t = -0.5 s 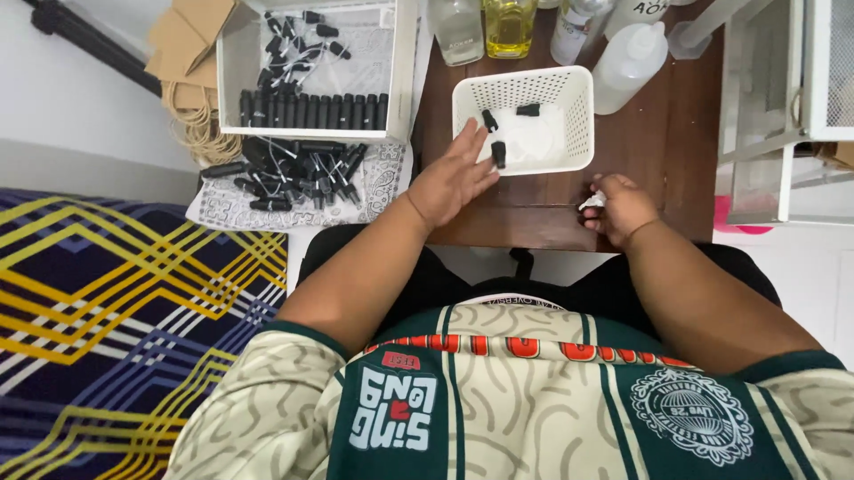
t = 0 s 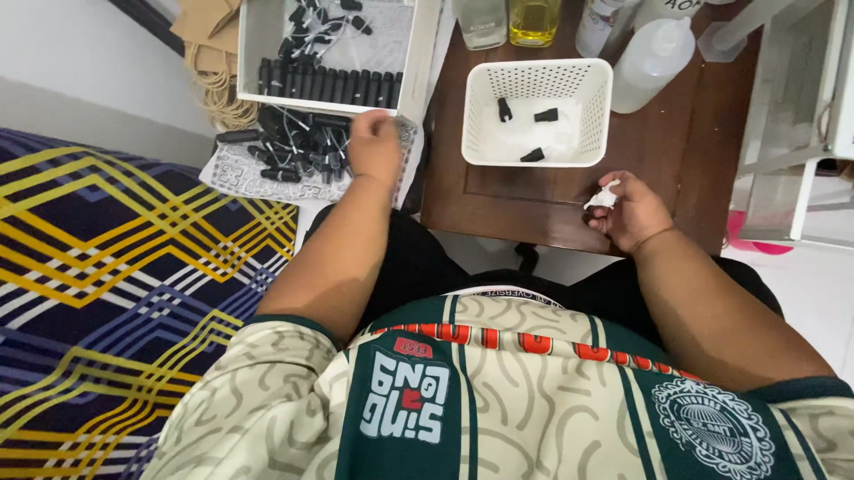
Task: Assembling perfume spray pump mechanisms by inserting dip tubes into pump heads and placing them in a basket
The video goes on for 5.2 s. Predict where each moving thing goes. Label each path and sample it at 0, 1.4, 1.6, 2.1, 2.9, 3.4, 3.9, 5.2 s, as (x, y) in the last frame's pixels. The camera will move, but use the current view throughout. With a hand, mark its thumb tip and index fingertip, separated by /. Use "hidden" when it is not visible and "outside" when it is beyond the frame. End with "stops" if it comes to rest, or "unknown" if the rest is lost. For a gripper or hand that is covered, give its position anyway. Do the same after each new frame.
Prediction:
small black spray bottle: hidden hidden hidden hidden (370, 133) (387, 134) (493, 180) (488, 203)
crumpled white tissue: (603, 197) (599, 198) (596, 198) (593, 202) (599, 198) (581, 190) (465, 235) (494, 213)
left hand: (389, 123)/(387, 113) (399, 152)/(398, 147) (420, 160)/(426, 157) (479, 185)/(492, 146) (368, 150)/(353, 138) (388, 146)/(380, 148) (462, 197)/(475, 167) (468, 209)/(494, 184)
right hand: (607, 185)/(601, 182) (602, 188)/(599, 179) (600, 189)/(597, 181) (597, 191)/(594, 183) (602, 190)/(603, 181) (579, 190)/(581, 174) (466, 255)/(472, 229) (501, 221)/(492, 206)

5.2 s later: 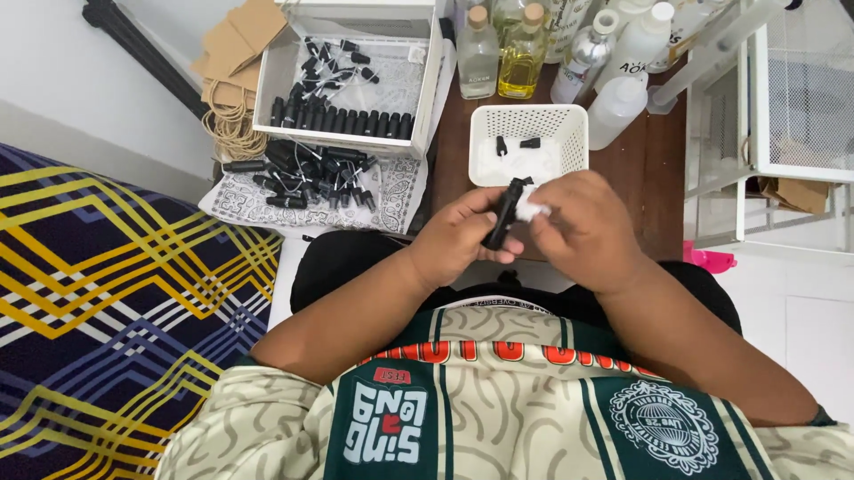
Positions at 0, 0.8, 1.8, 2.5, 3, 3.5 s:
small black spray bottle: (504, 213) (502, 206) (508, 195) (533, 154) stops
crumpled white tissue: (530, 207) (509, 229) (524, 210) (596, 223) (574, 221) (581, 223)
left hand: (497, 212)/(516, 192) (489, 202)/(501, 180) (499, 202)/(502, 186) (437, 181)/(434, 175) (474, 185)/(471, 180) (528, 161)/(524, 160)
right hand: (535, 214)/(528, 200) (512, 234)/(500, 229) (526, 219)/(520, 205) (599, 216)/(605, 214) (574, 215)/(579, 216) (584, 215)/(588, 216)

